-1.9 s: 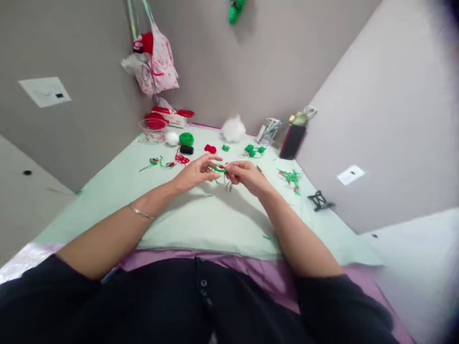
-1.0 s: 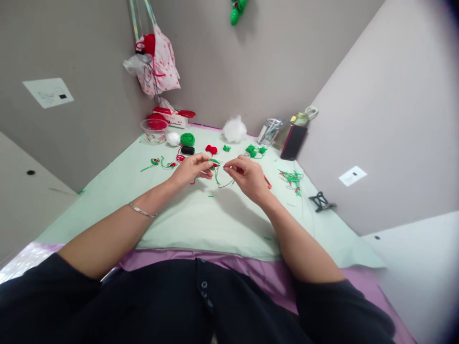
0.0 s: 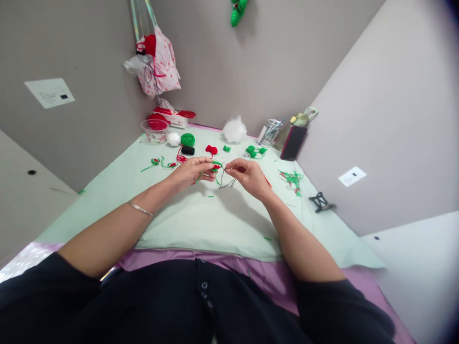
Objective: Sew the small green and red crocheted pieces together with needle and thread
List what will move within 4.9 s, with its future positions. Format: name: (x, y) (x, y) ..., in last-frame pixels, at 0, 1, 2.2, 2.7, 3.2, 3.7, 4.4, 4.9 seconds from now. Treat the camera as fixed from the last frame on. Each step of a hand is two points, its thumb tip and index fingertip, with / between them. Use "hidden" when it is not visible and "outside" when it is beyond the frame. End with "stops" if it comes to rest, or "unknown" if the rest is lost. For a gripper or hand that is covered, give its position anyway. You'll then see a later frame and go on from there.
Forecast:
small green and red crocheted piece: (216, 166) (218, 168) (214, 167) (212, 165) (215, 165) (216, 167) (217, 168) (223, 174)
needle with black thread: (225, 171) (223, 171) (218, 172) (255, 167) (232, 168) (224, 172) (221, 173) (226, 176)
left hand: (218, 165)/(216, 167) (222, 170)/(218, 170) (217, 168)/(210, 169) (214, 168)/(208, 167) (216, 167)/(213, 163) (220, 168)/(212, 167) (221, 172)/(216, 170) (222, 176)/(220, 173)
right hand: (226, 170)/(226, 172) (223, 172)/(222, 169) (216, 171)/(217, 169) (269, 166)/(266, 165) (233, 164)/(230, 163) (226, 171)/(224, 174) (223, 168)/(223, 171) (223, 169)/(225, 172)

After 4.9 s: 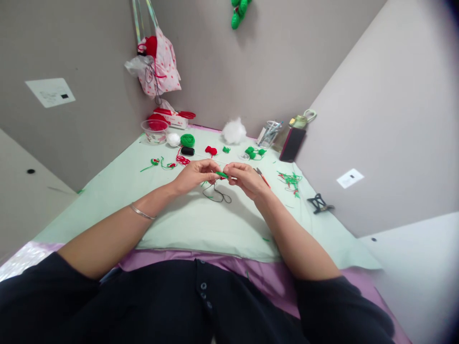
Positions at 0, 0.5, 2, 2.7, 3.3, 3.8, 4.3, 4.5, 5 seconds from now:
small green and red crocheted piece: (222, 175) (221, 177) (220, 175) (221, 174) (217, 164) (218, 167) stops
needle with black thread: (226, 177) (291, 163) (255, 161) (226, 175) (228, 167) (223, 170) stops
left hand: (222, 176)/(220, 174) (220, 177)/(219, 177) (220, 175)/(217, 174) (219, 175)/(220, 171) (218, 166)/(214, 168) (221, 168)/(213, 172) stops
right hand: (222, 170)/(225, 173) (301, 140)/(308, 153) (253, 160)/(254, 159) (224, 171)/(229, 180) (232, 165)/(231, 164) (224, 170)/(224, 174) (223, 171)/(224, 176) (222, 170)/(225, 175) (223, 168)/(227, 173)

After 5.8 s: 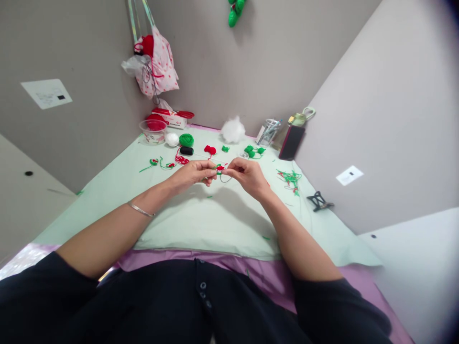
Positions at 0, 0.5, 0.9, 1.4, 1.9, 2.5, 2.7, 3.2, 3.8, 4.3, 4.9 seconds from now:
small green and red crocheted piece: (219, 169) (219, 168) (218, 169) (216, 171) (210, 167) (208, 157) (214, 164) (215, 162) (218, 170) (216, 166) (212, 161)
needle with black thread: (223, 172) (224, 170) (221, 172) (219, 175) (246, 160) (241, 154) (218, 169) (225, 170) (222, 173) stops
left hand: (220, 173)/(217, 175) (220, 172)/(215, 174) (220, 170)/(213, 174) (226, 177)/(213, 179) (213, 169)/(205, 171) (212, 161)/(204, 164) (216, 166)/(209, 169) (217, 164)/(210, 167) (219, 170)/(216, 169) (215, 162)/(214, 165) (216, 162)/(210, 161)
right hand: (221, 169)/(230, 176) (229, 171)/(226, 173) (223, 172)/(222, 171) (220, 175)/(218, 177) (259, 142)/(259, 148) (245, 149)/(245, 151) (215, 168)/(217, 168) (225, 166)/(226, 178) (221, 171)/(223, 175) (220, 169)/(222, 174) (225, 169)/(222, 170)

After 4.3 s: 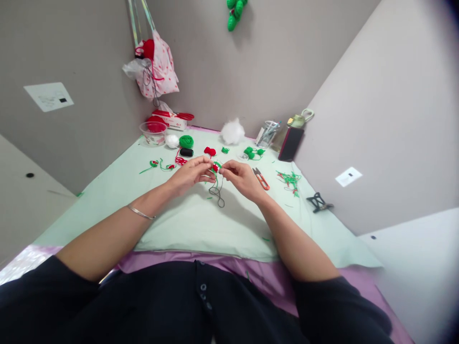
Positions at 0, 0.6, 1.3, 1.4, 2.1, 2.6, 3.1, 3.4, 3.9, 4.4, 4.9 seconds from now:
needle with black thread: (221, 173) (221, 172) (221, 173) (221, 173) (220, 174) (218, 174) (218, 173) (232, 161) (271, 151) (238, 165) (228, 169)
right hand: (219, 170)/(222, 175) (225, 170)/(222, 171) (226, 174)/(222, 174) (226, 174)/(222, 173) (219, 166)/(221, 177) (218, 167)/(218, 175) (218, 172)/(218, 166) (238, 154)/(236, 155) (277, 143)/(277, 140) (239, 166)/(240, 170) (232, 162)/(228, 149)

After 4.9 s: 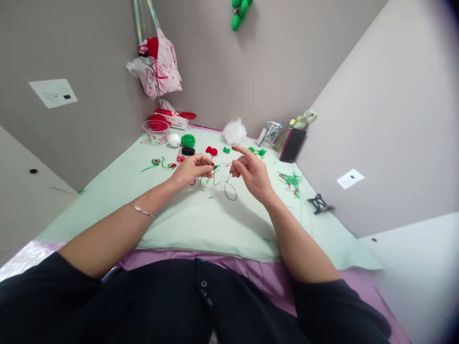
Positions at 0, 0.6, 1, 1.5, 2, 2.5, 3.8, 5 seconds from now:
small green and red crocheted piece: (214, 167) (217, 171) (218, 175) (219, 177) (218, 180) (220, 177) (218, 172) (208, 163)
needle with black thread: (231, 169) (227, 172) (229, 171) (229, 171) (228, 173) (228, 173) (222, 173) (290, 164)
left hand: (218, 168)/(212, 165) (220, 172)/(215, 169) (222, 175)/(219, 173) (223, 178)/(218, 175) (222, 178)/(218, 176) (222, 176)/(221, 173) (219, 171)/(215, 169) (209, 162)/(206, 159)
right hand: (235, 162)/(231, 149) (229, 168)/(223, 158) (234, 170)/(229, 173) (236, 171)/(230, 175) (233, 173)/(228, 177) (229, 171)/(230, 175) (224, 173)/(221, 176) (305, 145)/(302, 133)

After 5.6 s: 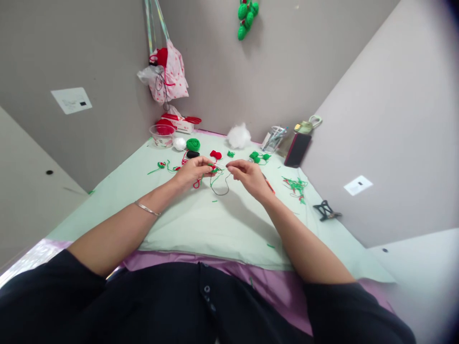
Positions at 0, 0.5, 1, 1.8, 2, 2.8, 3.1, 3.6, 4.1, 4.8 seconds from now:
small green and red crocheted piece: (214, 170) (204, 163) (213, 167) (220, 178) (221, 179) (218, 172) (219, 174) (221, 176) (219, 172) (217, 167)
needle with black thread: (227, 169) (261, 173) (322, 179) (225, 181) (226, 181) (226, 180) (219, 185) (219, 185) (235, 193) (235, 193)
left hand: (216, 169)/(213, 166) (205, 161)/(200, 158) (214, 167)/(209, 163) (223, 177)/(217, 173) (225, 182)/(220, 175) (219, 171)/(214, 170) (220, 174)/(217, 171) (222, 175)/(218, 172) (221, 172)/(216, 168) (219, 168)/(215, 166)

